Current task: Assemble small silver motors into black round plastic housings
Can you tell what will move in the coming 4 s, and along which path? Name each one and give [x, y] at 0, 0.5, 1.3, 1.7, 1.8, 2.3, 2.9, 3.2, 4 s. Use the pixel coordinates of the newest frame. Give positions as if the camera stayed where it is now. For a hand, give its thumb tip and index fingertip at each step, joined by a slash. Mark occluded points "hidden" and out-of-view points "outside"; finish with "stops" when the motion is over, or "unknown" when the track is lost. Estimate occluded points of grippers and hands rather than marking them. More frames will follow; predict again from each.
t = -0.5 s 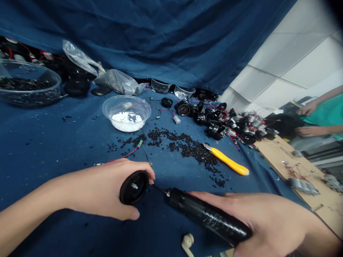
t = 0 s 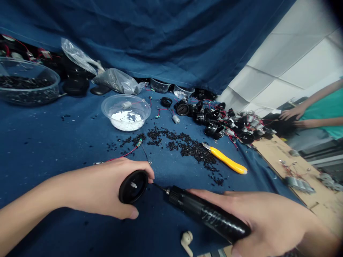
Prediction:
black round plastic housing with wired motor: [133, 186] [133, 185] [134, 188] [134, 184] [134, 184] [134, 183] [135, 182] [137, 178] [143, 183]
black electric screwdriver: [215, 217] [214, 216] [214, 215] [215, 214] [214, 214] [215, 216] [216, 216] [226, 219] [217, 222]
left hand: [128, 209]/[151, 183] [131, 208]/[151, 182] [130, 208]/[148, 187] [132, 209]/[151, 183] [133, 208]/[153, 183] [132, 208]/[152, 183] [133, 207]/[152, 180] [139, 200]/[153, 174] [145, 193]/[150, 180]
right hand: outside/[185, 193] outside/[186, 192] outside/[185, 192] outside/[187, 189] outside/[186, 189] outside/[185, 191] outside/[187, 190] outside/[194, 190] outside/[182, 187]

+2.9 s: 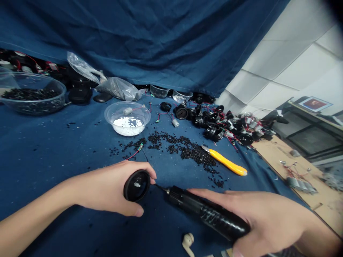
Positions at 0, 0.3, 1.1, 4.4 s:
black round plastic housing with wired motor: [137, 185] [139, 181] [145, 186] [23, 158]
black electric screwdriver: [215, 216] [224, 218] [216, 221] [210, 188]
left hand: [136, 209]/[153, 182] [141, 202]/[154, 177] [147, 195]/[151, 182] unknown
right hand: outside/[188, 192] outside/[194, 191] outside/[182, 189] [207, 174]/[202, 156]

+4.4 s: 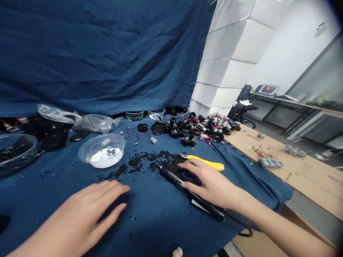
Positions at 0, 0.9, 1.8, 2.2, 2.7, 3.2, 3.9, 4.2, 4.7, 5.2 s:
black electric screwdriver: [194, 194] [202, 180] stops
small silver motor with red wires: [153, 140] [142, 139] [156, 159] [156, 159] [162, 159] [151, 177] [141, 198] [142, 200] [144, 199] [142, 202]
right hand: [184, 182]/[178, 166] [136, 136]/[139, 140] [155, 155]/[157, 162] [154, 155]/[156, 162] [163, 149]/[157, 159] [146, 177]/[149, 176] [136, 207]/[138, 198] [140, 208]/[141, 202] [144, 206]/[144, 203] [141, 211]/[143, 207]

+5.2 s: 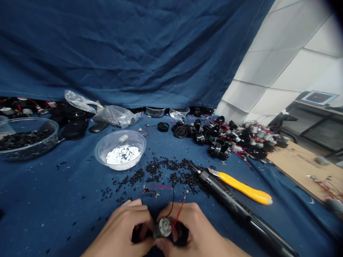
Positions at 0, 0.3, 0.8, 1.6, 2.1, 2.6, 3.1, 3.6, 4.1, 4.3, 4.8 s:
small silver motor with red wires: [162, 228] [162, 227] [162, 226] [165, 218] [168, 212] [166, 213] [177, 211] [177, 211] [177, 211] [177, 211] hidden
yellow-handled cutters: [241, 187] [241, 187] [241, 187] [241, 187] [241, 187] [241, 187] [237, 183] [246, 165] [187, 189] [182, 199] [179, 211]
tiny white plastic piece: hidden hidden hidden hidden hidden [150, 218] [145, 207] [141, 196] [136, 185] [134, 185] [134, 191]
left hand: [146, 233]/[147, 244] [145, 234]/[145, 244] [147, 234]/[148, 242] [152, 226]/[148, 238] [152, 220]/[152, 231] [151, 218]/[151, 226] [143, 212]/[146, 220] [150, 213]/[152, 221] [136, 190]/[139, 177] [136, 190]/[133, 184] [136, 188]/[137, 193]
right hand: [163, 246]/[165, 241] [162, 244]/[163, 241] [163, 244]/[164, 241] [161, 232]/[166, 231] [162, 223]/[162, 214] [159, 223]/[170, 224] [228, 174]/[233, 176] [249, 182]/[247, 176] [181, 203]/[182, 197] [180, 214]/[181, 207] [174, 224]/[175, 216]

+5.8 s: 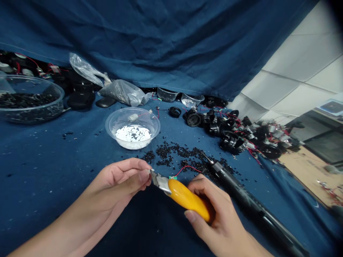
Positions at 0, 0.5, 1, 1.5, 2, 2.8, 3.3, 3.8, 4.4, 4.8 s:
tiny white plastic piece: [150, 171] [148, 170] [146, 166] [145, 165] [147, 164] [148, 170] [147, 168] [148, 170] stops
left hand: [153, 170]/[153, 174] [155, 169]/[153, 169] [151, 166]/[150, 164] [149, 166]/[149, 166] [151, 165]/[148, 163] [156, 170]/[152, 168] stops
right hand: [187, 208]/[188, 202] [183, 210]/[185, 199] [181, 210]/[184, 197] [179, 208]/[181, 197] [186, 207]/[188, 195] [183, 210]/[186, 197] [182, 203]/[185, 192] [185, 211]/[188, 199] [187, 210]/[188, 197] [187, 205]/[189, 193]

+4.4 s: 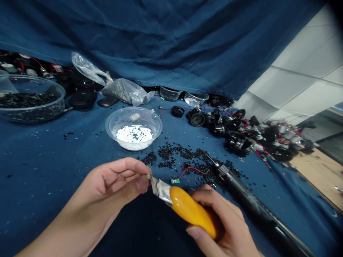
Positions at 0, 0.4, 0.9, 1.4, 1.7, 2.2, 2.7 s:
yellow-handled cutters: [187, 207] [189, 199] [187, 206] [189, 196] [210, 166] [263, 118] [219, 158]
tiny white plastic piece: [147, 174] [146, 174] [149, 177] [145, 174] [140, 166] [137, 165] [137, 173]
right hand: [190, 218]/[192, 204] [190, 213]/[192, 199] [190, 223]/[192, 206] [193, 208]/[193, 196] [208, 175]/[209, 165] [257, 134]/[256, 114] [227, 160]/[222, 156]

